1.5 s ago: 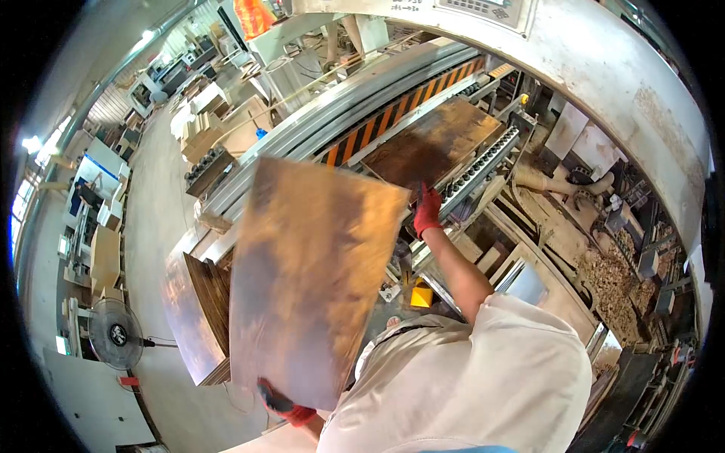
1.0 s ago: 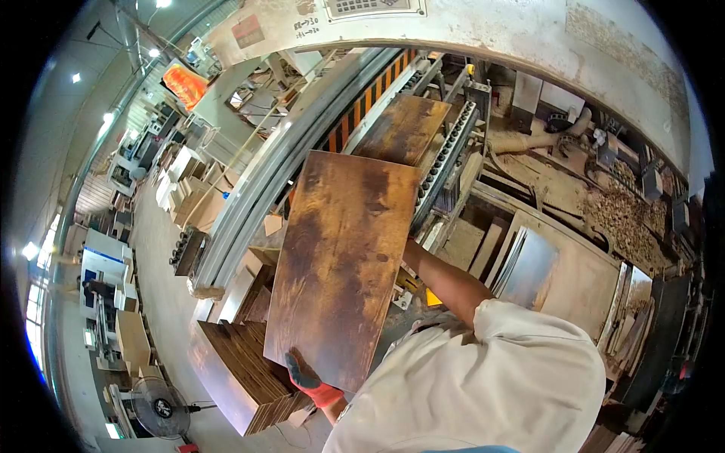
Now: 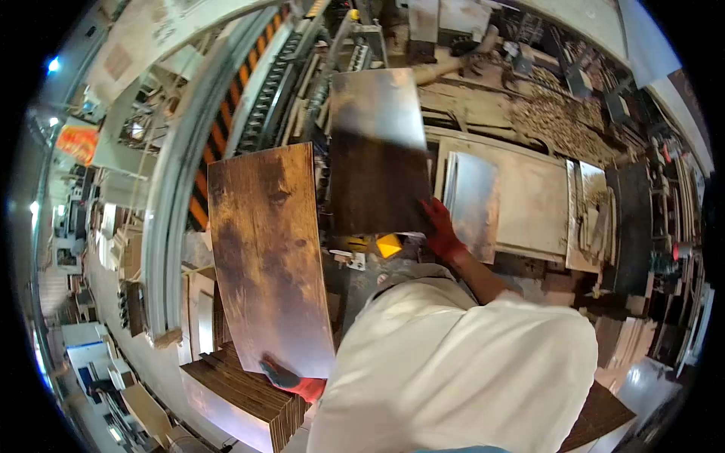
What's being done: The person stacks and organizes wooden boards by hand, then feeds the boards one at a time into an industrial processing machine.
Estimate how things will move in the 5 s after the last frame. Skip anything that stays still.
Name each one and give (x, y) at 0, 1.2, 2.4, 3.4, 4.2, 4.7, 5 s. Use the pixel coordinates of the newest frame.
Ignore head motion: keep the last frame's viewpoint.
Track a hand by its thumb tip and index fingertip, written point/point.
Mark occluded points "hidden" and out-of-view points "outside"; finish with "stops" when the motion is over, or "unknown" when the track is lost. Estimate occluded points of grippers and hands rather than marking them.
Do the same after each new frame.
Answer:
rustic brown wooden board: (378, 149) (462, 196) stops
rustic brown wooden board: (270, 258) (282, 130) stops
rustic brown wooden board: (224, 414) (224, 414) (224, 414) (224, 414) (230, 418) (261, 407) (273, 385)
left hand: (266, 369)/(262, 358) (247, 215)/(249, 197) (257, 179)/(268, 194) (268, 197)/(264, 207) (269, 448)/(272, 452) (312, 423)/(306, 415) (322, 407)/(318, 399)
right hand: (420, 217)/(422, 197) (311, 100)/(332, 89) (313, 91)/(331, 83) (322, 87)/(334, 79) (257, 405)/(258, 397) (299, 380)/(307, 378) (317, 217)/(317, 223)

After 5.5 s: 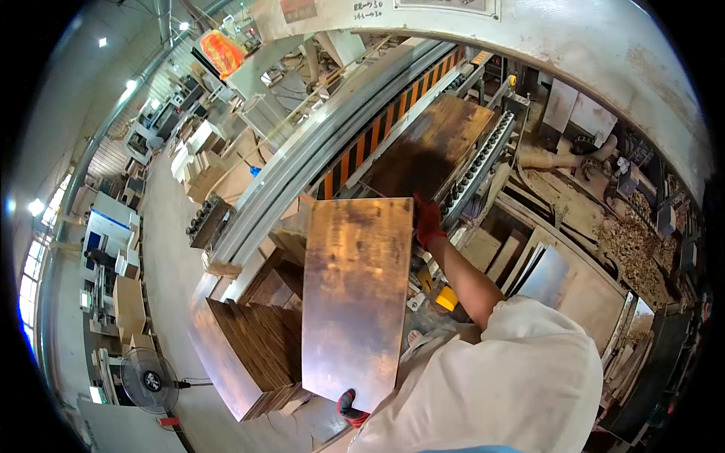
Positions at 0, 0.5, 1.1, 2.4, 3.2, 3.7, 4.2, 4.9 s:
rustic brown wooden board: (431, 147) (444, 139) (468, 175) (565, 269) (565, 269) (565, 269) (533, 300) (545, 278)
rustic brown wooden board: (356, 297) (363, 273) (358, 258) (426, 163) (427, 153) stops
left hand: (338, 388)/(340, 380) (344, 367)/(349, 359) (331, 355)/(332, 349) (382, 200)/(388, 195) (378, 182)/(379, 197) (450, 225)/(437, 210) (482, 301)/(488, 296) (524, 263)/(530, 268)
right hand: (419, 192)/(416, 196) (421, 197)/(417, 198) (491, 238)/(487, 228) (476, 166)/(485, 160) (465, 138)/(483, 134) (503, 189)/(509, 182) (556, 333)/(549, 335) (562, 298)/(555, 295)

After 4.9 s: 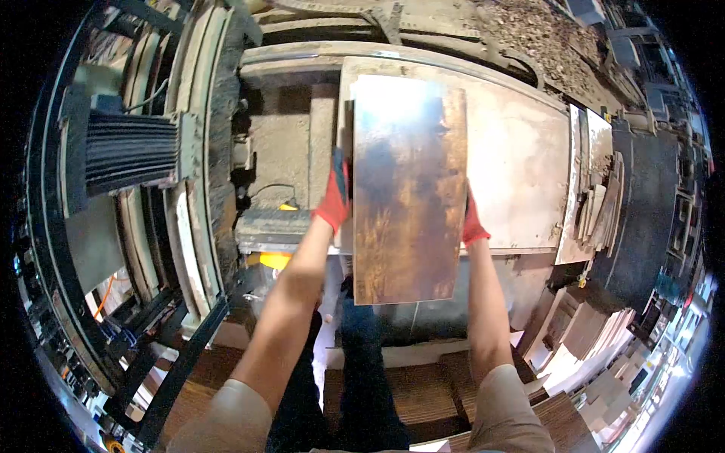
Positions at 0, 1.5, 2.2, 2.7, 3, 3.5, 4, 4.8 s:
rustic brown wooden board: (408, 187) (355, 426) (355, 426) (355, 426) hidden hidden hidden hidden
left hand: (344, 161)/(366, 159) (224, 449)/(223, 436) outside unknown

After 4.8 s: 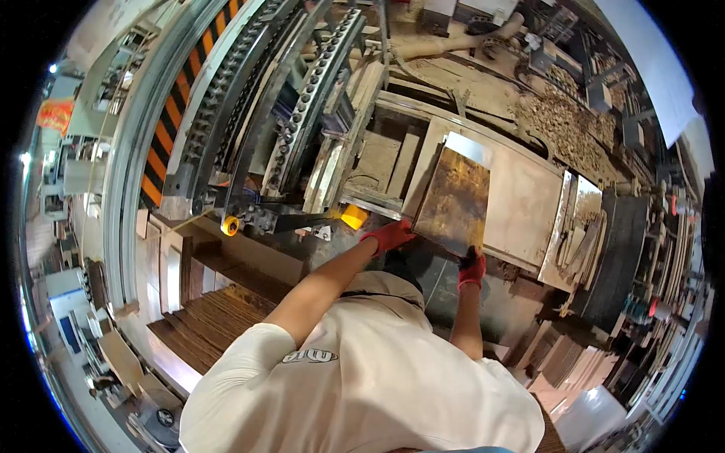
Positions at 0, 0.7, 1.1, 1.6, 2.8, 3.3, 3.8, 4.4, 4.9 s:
rustic brown wooden board: (453, 202) hidden hidden hidden (465, 166) stops
rustic brown wooden board: (172, 365) (172, 365) (191, 381) (209, 374) (235, 127) (240, 95) (235, 107) (229, 123) (229, 123)
left hand: (414, 234)/(410, 233) (256, 370)/(255, 370) (217, 415)/(219, 417) (235, 407)/(237, 403) (212, 221)/(221, 200) (218, 158)/(220, 160) (209, 160)/(217, 161) (227, 364)/(224, 366) (219, 412)/(224, 417)
right hand: (480, 249)/(479, 244) (326, 259)/(330, 256) (203, 369)/(205, 367) (233, 372)/(230, 368) (255, 107)/(287, 91) (264, 70)/(293, 59) (317, 83)/(305, 69) (230, 258)/(225, 252) (211, 321)/(210, 320)

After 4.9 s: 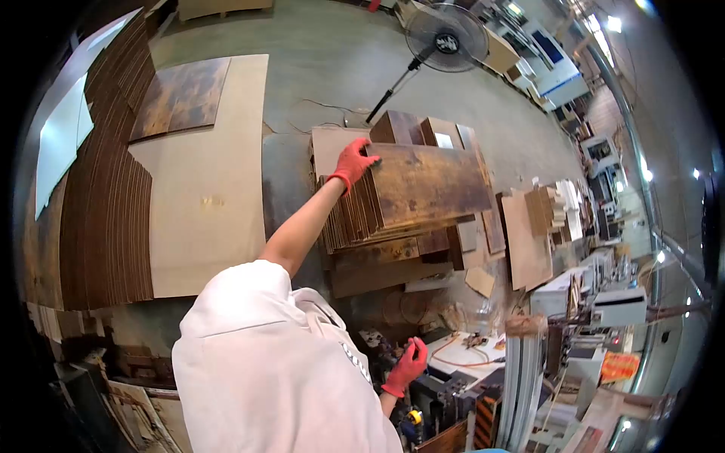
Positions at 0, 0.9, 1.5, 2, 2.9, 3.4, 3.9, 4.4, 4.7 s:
rustic brown wooden board: (444, 439) (444, 439) (444, 439) outside outside (263, 444) outside stops
rustic brown wooden board: (431, 183) (397, 230) (399, 287) (386, 357) (402, 369) outside outside stops
left hand: (379, 158)/(369, 143) (336, 267)/(346, 262) (317, 277)/(324, 276) (336, 308)/(339, 311) (390, 325)/(389, 328) (430, 445)/(430, 444) (449, 448)/(447, 446) (445, 426)/(444, 422) (447, 436)/(442, 430)
right hand: (413, 344)/(415, 340) (353, 312)/(343, 314) outside/(407, 449) outside/(425, 450) outside (227, 442)/(232, 439) outside outside outside

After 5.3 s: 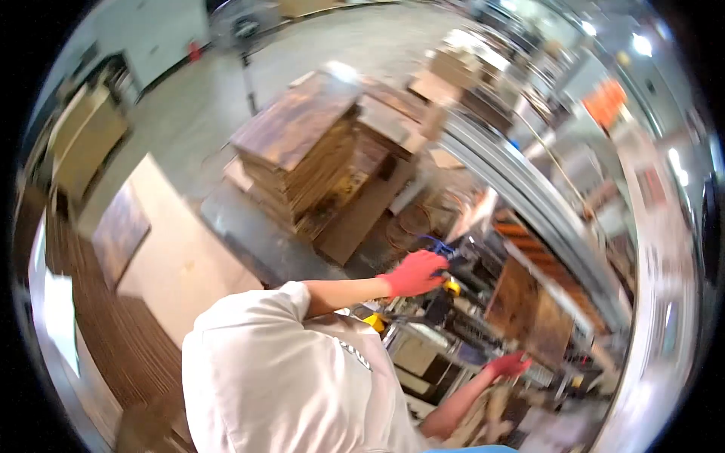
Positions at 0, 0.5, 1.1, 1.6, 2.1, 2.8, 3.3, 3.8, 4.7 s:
rustic brown wooden board: (530, 311) (530, 311) (530, 311) (530, 311) (546, 326) (562, 345) (480, 428) (385, 440) outside
rustic brown wooden board: (297, 119) (296, 118) (303, 168) (355, 229) (429, 280) (456, 291) (486, 291) (499, 307) (524, 304)
left hand: (442, 276)/(442, 265) (247, 142)/(234, 137) (259, 223)/(262, 220) (274, 248)/(277, 248) (343, 286)/(347, 288) (381, 283)/(394, 282) (447, 284)/(451, 284) (474, 308)/(477, 311) (495, 273)/(489, 270)
right hand: (526, 354)/(528, 358) (329, 196)/(328, 194) (301, 244)/(300, 250) (494, 338)/(487, 335) (510, 321)/(509, 317) (510, 338)/(511, 322) (425, 440)/(432, 437) (341, 442)/(344, 443) (542, 348)/(542, 363)

